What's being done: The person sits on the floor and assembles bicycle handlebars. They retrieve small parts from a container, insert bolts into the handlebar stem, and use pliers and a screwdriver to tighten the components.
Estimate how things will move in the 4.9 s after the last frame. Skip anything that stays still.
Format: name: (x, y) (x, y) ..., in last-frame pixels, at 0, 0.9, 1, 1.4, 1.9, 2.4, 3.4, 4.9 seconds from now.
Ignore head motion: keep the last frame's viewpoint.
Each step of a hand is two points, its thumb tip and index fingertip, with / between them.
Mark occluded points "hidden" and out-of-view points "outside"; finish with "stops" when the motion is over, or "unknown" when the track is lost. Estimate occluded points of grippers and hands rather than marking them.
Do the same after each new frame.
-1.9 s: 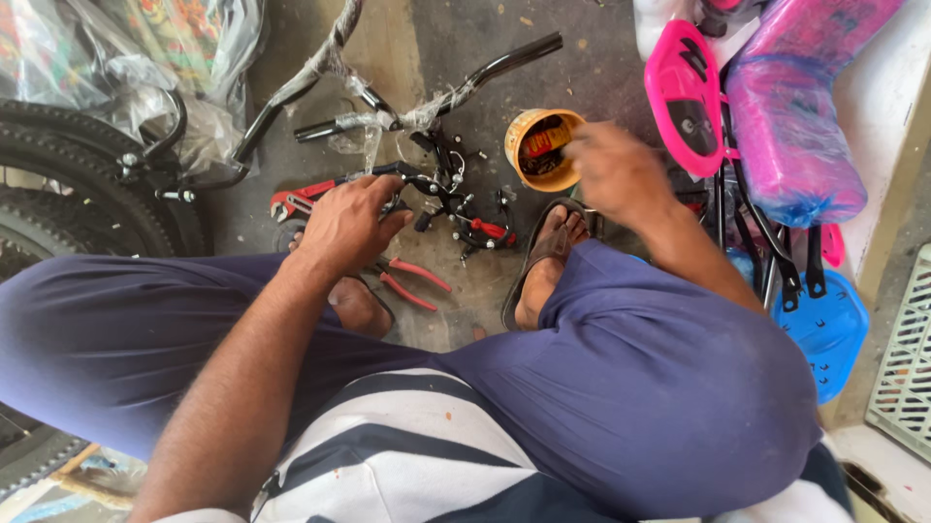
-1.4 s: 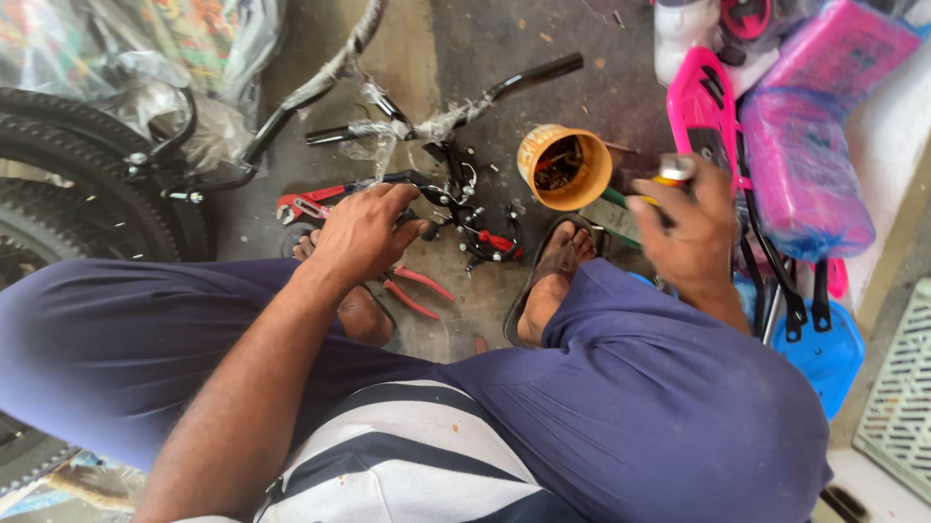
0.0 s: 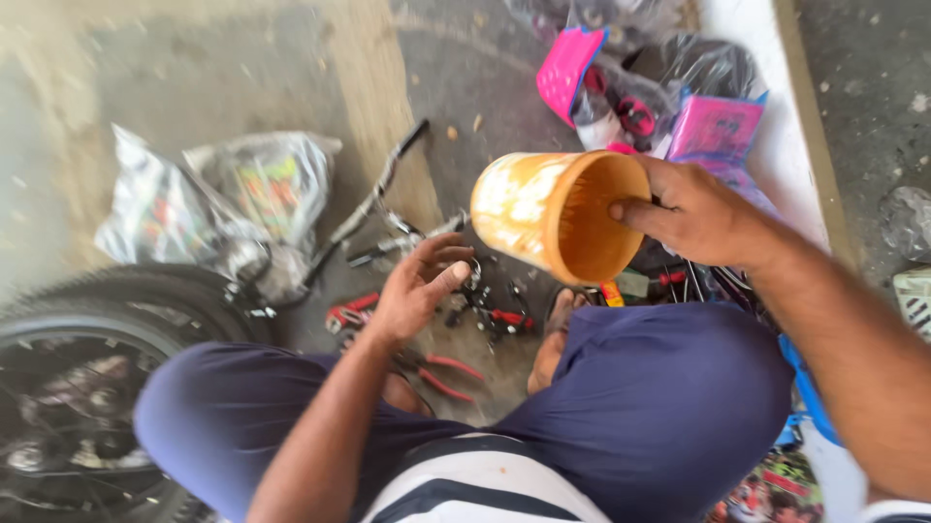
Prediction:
orange and white plastic tub: (560, 215) (483, 217) (467, 224) (465, 206) (476, 201) (462, 187) (479, 180) (473, 184)
left hand: (462, 264)/(461, 232) (380, 164)/(465, 153) (376, 162)/(470, 156) (371, 165)/(463, 155) (379, 168)/(464, 155) (380, 165)/(452, 148) (397, 166)/(466, 155) (394, 174)/(438, 153)
right hand: (619, 212)/(601, 179) (530, 259)/(536, 198) (528, 263)/(532, 201) (527, 260)/(533, 198) (526, 243)/(531, 184) (507, 255)/(532, 183) (471, 224)/(473, 217) (477, 189)/(481, 184)

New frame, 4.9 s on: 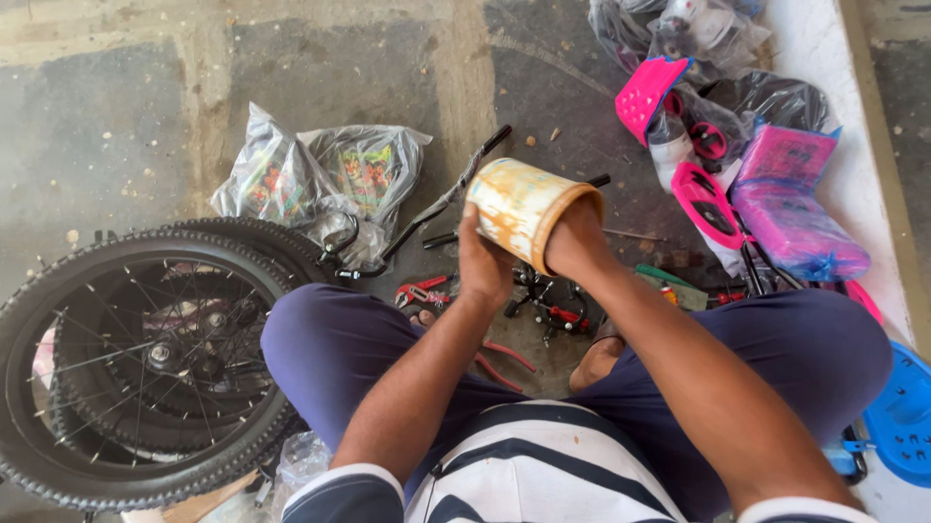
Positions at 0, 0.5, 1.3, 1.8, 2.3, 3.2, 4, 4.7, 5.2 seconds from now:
orange and white plastic tub: (531, 214) (519, 210) (562, 199) (622, 219) (640, 194) (631, 186) stops
black brake caliper with long bolt: hidden hidden (508, 281) (517, 274) (528, 273) (522, 256) (529, 251) stops
small metal nut: hidden (603, 237) hidden hidden hidden (551, 274) hidden hidden hidden
left hand: (466, 206)/(499, 191) (452, 205)/(489, 188) (493, 213)/(498, 219) (517, 298)/(523, 271) (529, 292)/(534, 289) (515, 230)/(532, 243) (524, 228)/(529, 243) stops
right hand: (535, 218)/(537, 214) (616, 245)/(618, 230) (603, 184)/(619, 191) (655, 221)/(666, 230) (618, 209)/(621, 206) (522, 268)/(537, 243) (551, 257)/(551, 238) (549, 249)/(550, 248) (556, 256)/(560, 249)

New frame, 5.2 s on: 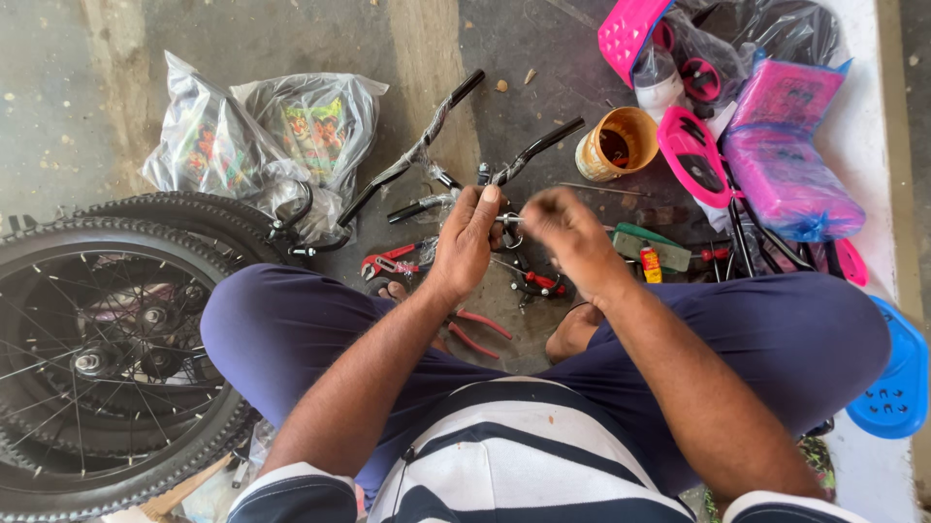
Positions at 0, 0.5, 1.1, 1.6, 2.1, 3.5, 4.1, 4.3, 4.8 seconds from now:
black brake caliper with long bolt: (495, 218) (496, 219) (496, 216) (495, 219) (476, 209) (475, 204) (481, 213) (486, 216) (492, 218)
small metal nut: hidden hidden hidden hidden (571, 226) (551, 210) (539, 212) (535, 213) (532, 216)
left hand: (490, 190)/(502, 207) (489, 187)/(502, 204) (491, 186)/(502, 204) (488, 187)/(503, 209) (479, 181)/(482, 190) (476, 178)/(476, 185) (468, 175)/(492, 199) (475, 179)/(498, 204) (480, 183)/(501, 207)
right hand: (531, 224)/(535, 214) (535, 225)/(538, 213) (528, 210)/(522, 220) (528, 207)/(518, 215) (561, 210)/(553, 198) (560, 215)/(564, 207) (548, 220)/(539, 203) (536, 223)/(535, 204) (536, 206)/(530, 223)

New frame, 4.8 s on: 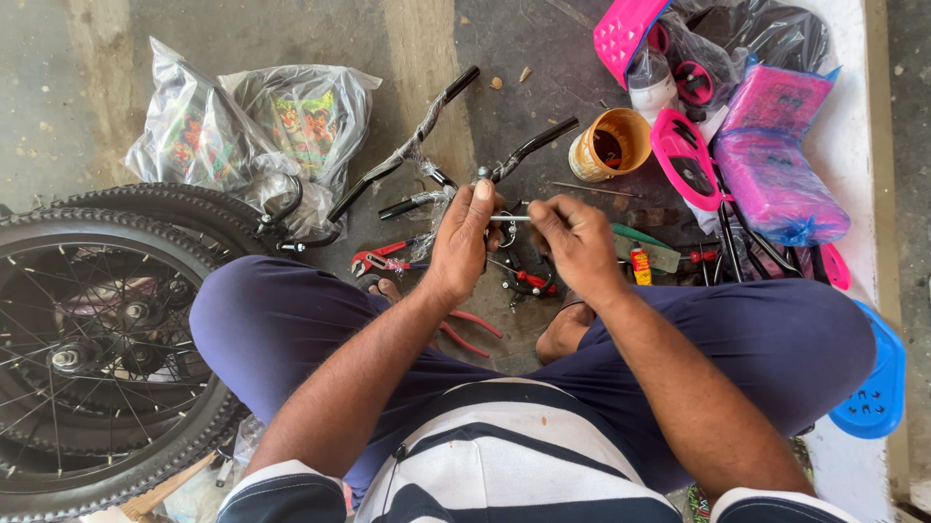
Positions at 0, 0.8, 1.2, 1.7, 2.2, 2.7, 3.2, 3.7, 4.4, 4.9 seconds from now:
black brake caliper with long bolt: (490, 218) (485, 216) (485, 217) (490, 219) (489, 220) (495, 213) (498, 191) (500, 189) (511, 178) (513, 189)
left hand: (479, 184)/(499, 208) (467, 179)/(493, 201) (468, 179)/(497, 202) (474, 184)/(503, 202) (482, 186)/(501, 201) (509, 197)/(498, 203) (498, 166)/(502, 175) (503, 161)/(508, 165) (509, 156)/(517, 153) (505, 171)/(503, 172)
right hand: (534, 208)/(527, 225) (561, 205)/(532, 239) (566, 204)/(530, 233) (566, 198)/(537, 255) (554, 204)/(536, 263) (530, 206)/(527, 218) (529, 180)/(534, 203) (542, 175)/(538, 202) (559, 151)/(547, 161) (577, 157)/(544, 165)

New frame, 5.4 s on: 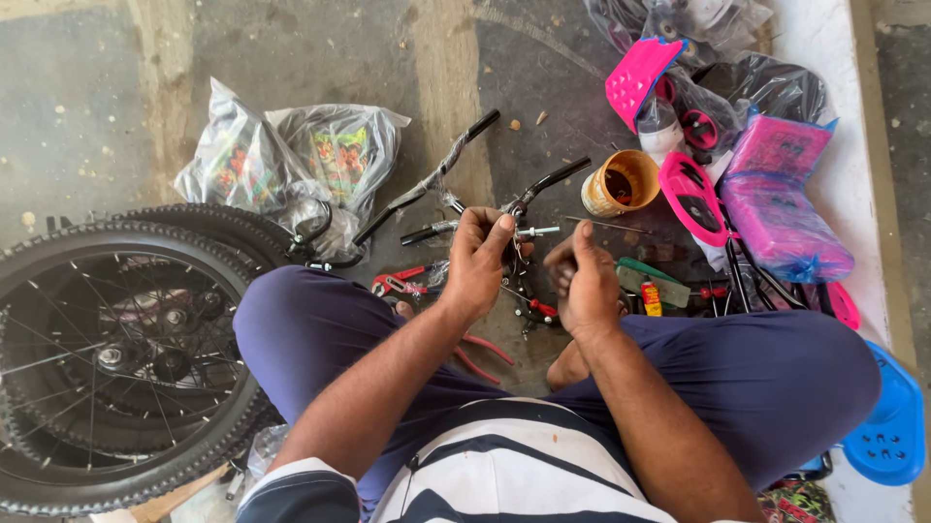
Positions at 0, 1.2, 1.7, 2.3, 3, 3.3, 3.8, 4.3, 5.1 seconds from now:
black brake caliper with long bolt: (515, 235) (519, 234) (523, 239) (531, 244) (548, 236) (508, 233) (476, 210) (471, 195) (456, 177)
red-handled screwdriver: (534, 304) (534, 304) (534, 304) (534, 304) (534, 304) (534, 304) (534, 304) (526, 286) (514, 259)
left hand: (506, 216)/(503, 221) (516, 217)/(510, 220) (520, 219)/(513, 224) (528, 228)/(517, 229) (530, 269)/(557, 215) (504, 248)/(509, 215) (494, 216)/(466, 209) (491, 204)/(461, 196) (486, 198)/(451, 183)
right hand: (588, 225)/(557, 249) (590, 218)/(564, 259) (559, 226)/(547, 251) (537, 236)/(540, 243) (559, 237)/(558, 240) (544, 212)/(557, 210) (569, 266)/(565, 254) (530, 307)/(529, 302) (515, 266)/(515, 250)

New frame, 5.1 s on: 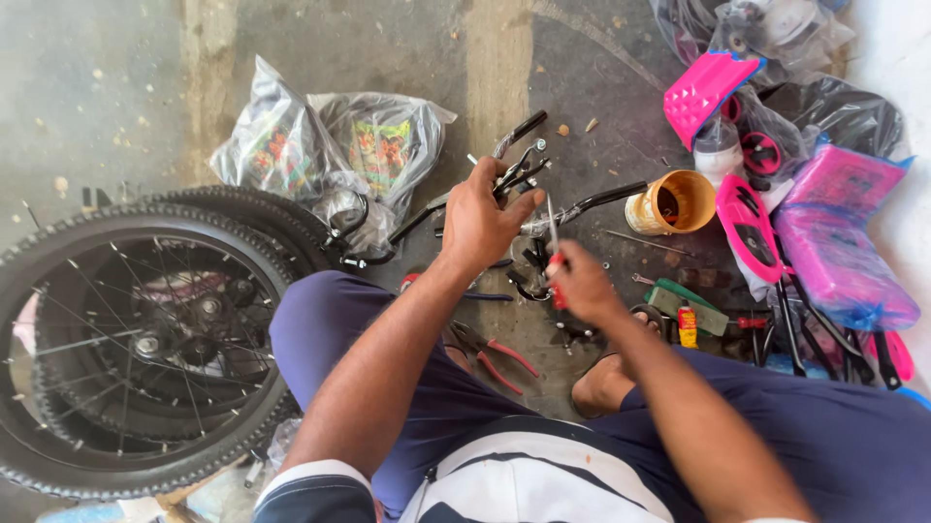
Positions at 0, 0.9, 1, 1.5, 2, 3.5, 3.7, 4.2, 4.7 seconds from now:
black brake caliper with long bolt: (511, 171) (526, 184) (529, 180) (526, 180) (531, 186) (537, 180) (539, 184) (543, 189) (512, 170)
red-handled screwdriver: (556, 259) (581, 270) (581, 267) (579, 272) (578, 266) (581, 273) (587, 270) (583, 270) (592, 276)
left hand: (541, 196)/(504, 177) (545, 192)/(511, 193) (543, 192)/(511, 196) (542, 188)/(511, 191) (547, 194)/(515, 199) (550, 195)/(518, 200) (551, 194)/(520, 196) (553, 196)/(523, 198) (534, 180)/(504, 177)
right hand: (555, 266)/(556, 249) (577, 291)/(568, 261) (573, 291)/(573, 261) (576, 286)/(580, 260) (581, 291)/(580, 263) (593, 271)/(581, 262) (589, 291)/(590, 268) (585, 293)/(582, 267) (590, 294)/(595, 270)

